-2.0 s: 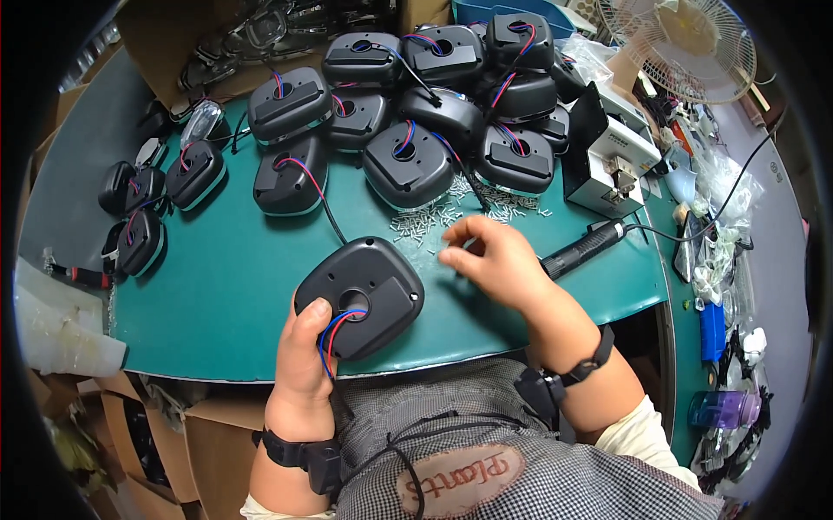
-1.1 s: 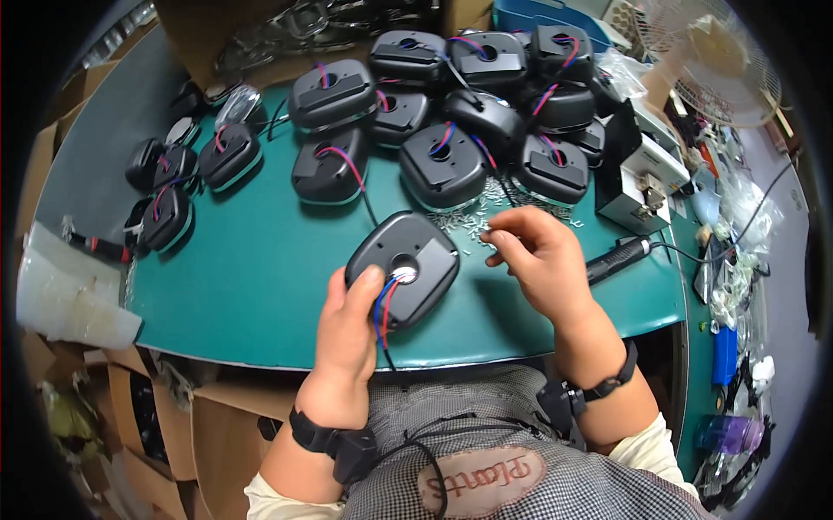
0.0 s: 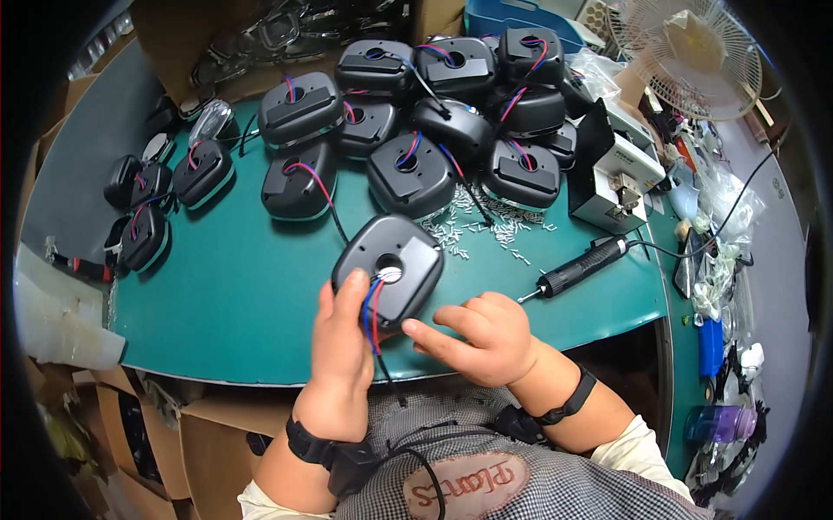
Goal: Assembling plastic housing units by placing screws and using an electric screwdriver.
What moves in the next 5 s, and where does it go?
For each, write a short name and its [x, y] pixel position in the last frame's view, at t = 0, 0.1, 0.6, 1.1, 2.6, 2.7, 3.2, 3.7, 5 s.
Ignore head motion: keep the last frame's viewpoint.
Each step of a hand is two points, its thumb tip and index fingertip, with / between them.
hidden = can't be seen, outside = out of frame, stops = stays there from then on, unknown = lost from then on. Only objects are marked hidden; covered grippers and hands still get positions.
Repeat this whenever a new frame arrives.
black plastic housing with red and blue wires: [388, 273] [378, 269] [351, 281] [380, 262] [426, 307] [430, 312] [428, 324] [436, 333] [454, 330]
left hand: [357, 273]/[362, 264] [341, 270]/[357, 264] [316, 278]/[333, 268] [336, 276]/[352, 269] [416, 315]/[395, 276] [418, 320]/[399, 278] [441, 339]/[416, 287] [441, 350]/[424, 294] [456, 342]/[431, 291]
right hand: [439, 341]/[414, 321] [447, 319]/[436, 293] [428, 231]/[425, 225] [447, 225]/[446, 224] [500, 243]/[501, 236] [487, 261]/[490, 256] [438, 349]/[445, 331] [450, 333]/[462, 315] [480, 312]/[488, 276]

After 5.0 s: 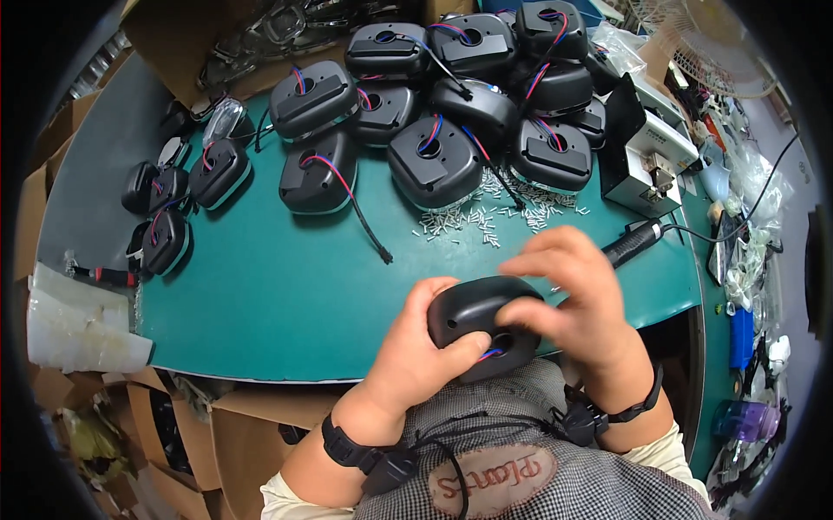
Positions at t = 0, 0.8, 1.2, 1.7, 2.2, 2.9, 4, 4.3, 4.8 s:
black plastic housing with red and blue wires: [484, 326] [488, 294] [482, 294] [481, 292] [482, 293] [482, 295] [482, 299] [472, 292] [476, 295]
black corded electric screwdriver: [627, 246] [643, 250] [719, 246] [698, 309] [686, 310] [688, 330] [697, 270] [598, 247] [556, 218]
left hand: [486, 340]/[460, 286] [477, 289]/[452, 261] [473, 289]/[448, 257] [471, 286]/[454, 258] [471, 287]/[454, 258] [476, 290]/[453, 259] [482, 288]/[460, 250] [465, 296]/[451, 262] [485, 294]/[464, 251]
right hand: [511, 310]/[519, 272] [613, 247]/[630, 236] [703, 252]/[750, 230] [723, 377]/[708, 264] [703, 401]/[691, 269] [665, 369]/[653, 292] [693, 334]/[637, 220] [581, 290]/[579, 220] [555, 271]/[568, 179]

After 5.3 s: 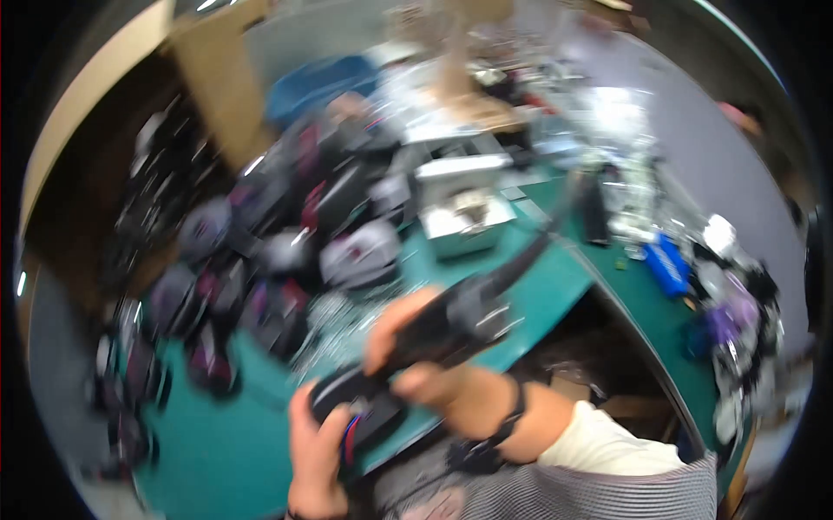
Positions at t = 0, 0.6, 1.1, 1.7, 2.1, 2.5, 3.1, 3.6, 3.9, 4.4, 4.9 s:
black plastic housing with red and blue wires: [357, 407] [351, 403] [355, 399] [358, 393] [357, 387] [341, 417] outside hidden hidden hidden hidden
black corded electric screwdriver: [445, 328] [357, 431] [338, 419] [393, 459] [398, 461] [463, 330] [449, 295] stops
black plastic housing with red and blue wires: [212, 360] [212, 360] [212, 360] [212, 360] [212, 360] [212, 360] [212, 360] [212, 360] [209, 360] [232, 411] [321, 458]
left hand: [343, 410]/[321, 383] [363, 403]/[333, 383] [365, 400]/[334, 383] [353, 394]/[332, 382] [353, 390]/[333, 380] [325, 426]/[306, 401] outside [212, 489]/[218, 472] [188, 352]/[190, 360] [231, 421]/[233, 399] [307, 480]/[294, 427]
right hand: [390, 394]/[390, 335] [358, 514]/[301, 414] [380, 506]/[301, 387] outside/[358, 436] outside/[346, 448] [542, 281]/[468, 276] [468, 286]/[496, 250] [473, 309]/[494, 265] [485, 335]/[499, 289] [370, 405]/[355, 381] [343, 470]/[304, 406]

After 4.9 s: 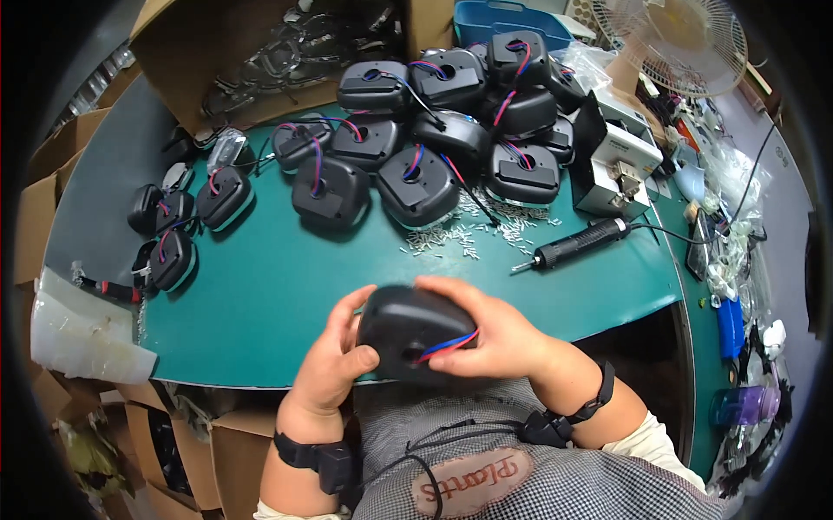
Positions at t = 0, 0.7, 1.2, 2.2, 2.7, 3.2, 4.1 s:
black plastic housing with red and blue wires: [415, 335] [425, 337] [422, 316] [422, 325] [424, 320] [451, 292] [463, 271]
left hand: [393, 352]/[391, 295] [416, 345]/[404, 293] [414, 315]/[400, 283] [413, 329]/[393, 286] [401, 326]/[384, 281] [402, 302]/[399, 273] [416, 278]/[414, 257]
right hand: [433, 358]/[427, 272] [473, 255]/[476, 232] [468, 231]/[472, 224] [464, 318]/[483, 288] [447, 239]/[452, 226] [450, 230]/[452, 222] [526, 248]/[521, 247]

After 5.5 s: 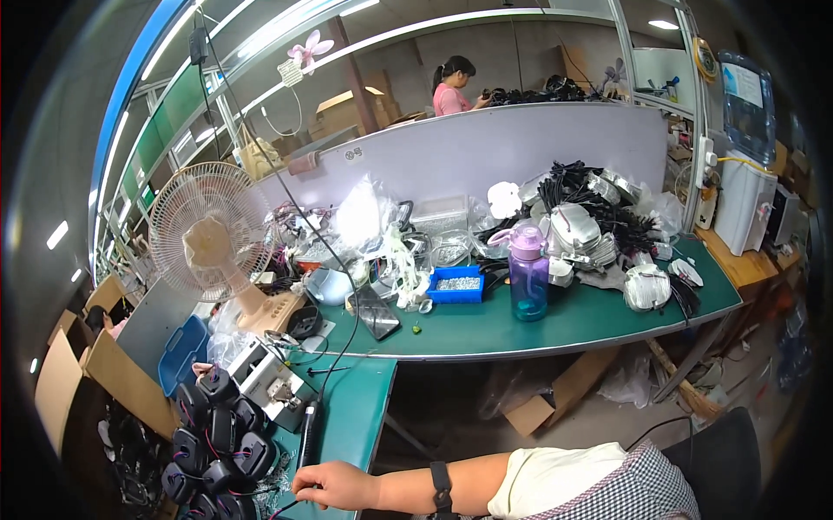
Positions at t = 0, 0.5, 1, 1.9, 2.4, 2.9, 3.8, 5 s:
right hand: [300, 496]/[300, 493] [298, 496]/[303, 495] [280, 491]/[286, 493] [312, 516]/[315, 516] [314, 506]/[314, 507] stops

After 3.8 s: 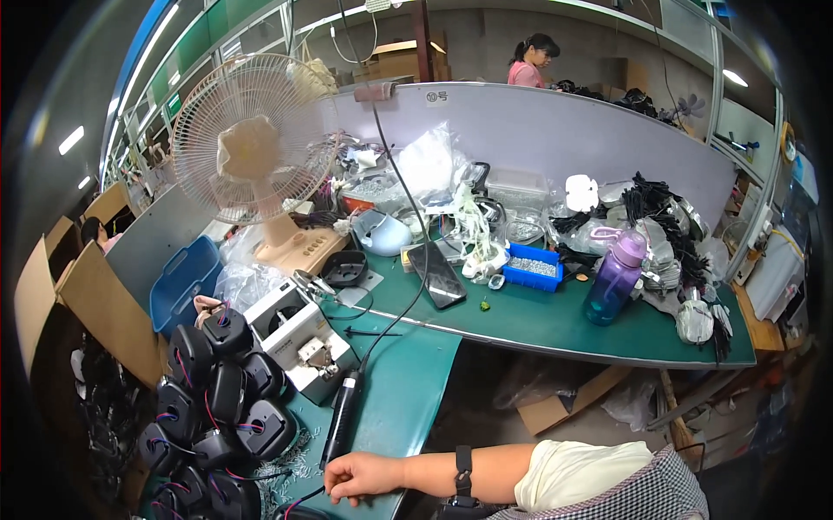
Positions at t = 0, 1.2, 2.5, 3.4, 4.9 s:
black plastic housing with red and blue wires: [302, 515] [302, 515] outside outside outside
right hand: [333, 497]/[330, 495] [332, 500]/[331, 498] [333, 519]/[332, 514] [305, 490]/[306, 479] [297, 464]/[295, 458]

